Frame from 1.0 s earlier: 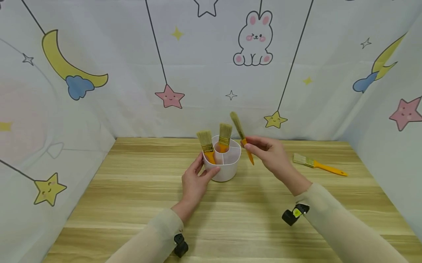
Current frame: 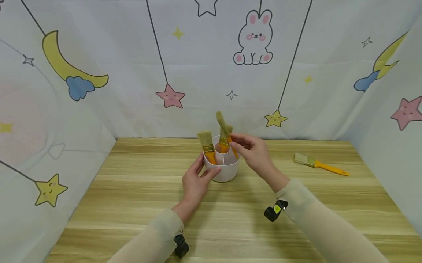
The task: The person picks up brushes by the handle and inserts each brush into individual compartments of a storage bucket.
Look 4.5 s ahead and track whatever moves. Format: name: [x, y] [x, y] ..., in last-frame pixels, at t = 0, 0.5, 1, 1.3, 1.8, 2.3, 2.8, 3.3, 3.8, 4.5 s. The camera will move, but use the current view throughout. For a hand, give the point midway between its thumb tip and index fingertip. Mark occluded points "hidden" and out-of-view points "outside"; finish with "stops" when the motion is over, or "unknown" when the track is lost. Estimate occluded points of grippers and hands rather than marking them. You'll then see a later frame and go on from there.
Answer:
orange-handled paintbrush: [228, 137] [229, 144] [229, 149] [229, 152] [227, 155] [224, 159] [223, 160] [219, 156] stops
right hand: [226, 140] [227, 147] [226, 151] [226, 154] [225, 157] [224, 159] [228, 158] [237, 155] [247, 158] [257, 157]

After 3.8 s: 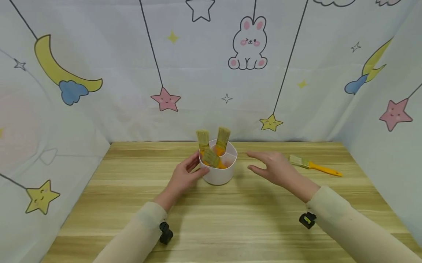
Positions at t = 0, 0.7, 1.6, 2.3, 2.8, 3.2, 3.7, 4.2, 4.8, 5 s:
right hand: [243, 160] [252, 159] [274, 158] [286, 157] [299, 154] [303, 155] [305, 161] [306, 164] stops

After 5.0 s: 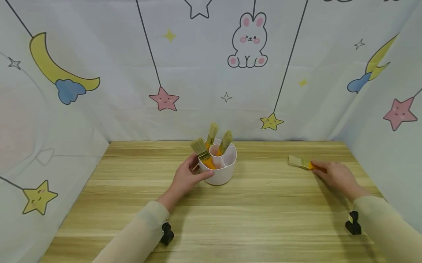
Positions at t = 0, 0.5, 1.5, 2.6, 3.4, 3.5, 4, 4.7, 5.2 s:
orange-handled paintbrush: [311, 166] [311, 167] [287, 156] [252, 156] [237, 147] [235, 145] [227, 137] [226, 134] [229, 140]
right hand: [307, 166] [307, 166] [283, 156] [249, 156] [234, 148] [232, 146] [223, 137] [223, 135] [225, 142]

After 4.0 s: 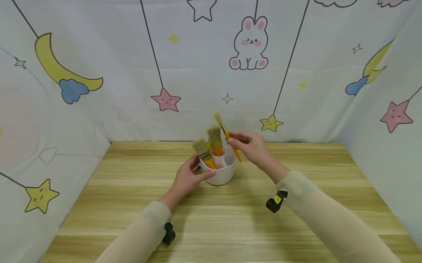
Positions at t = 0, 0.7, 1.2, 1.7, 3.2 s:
orange-handled paintbrush: [228, 137] [228, 134] [231, 140] [229, 144] [229, 148]
right hand: [224, 138] [224, 135] [226, 142] [225, 147] [227, 148]

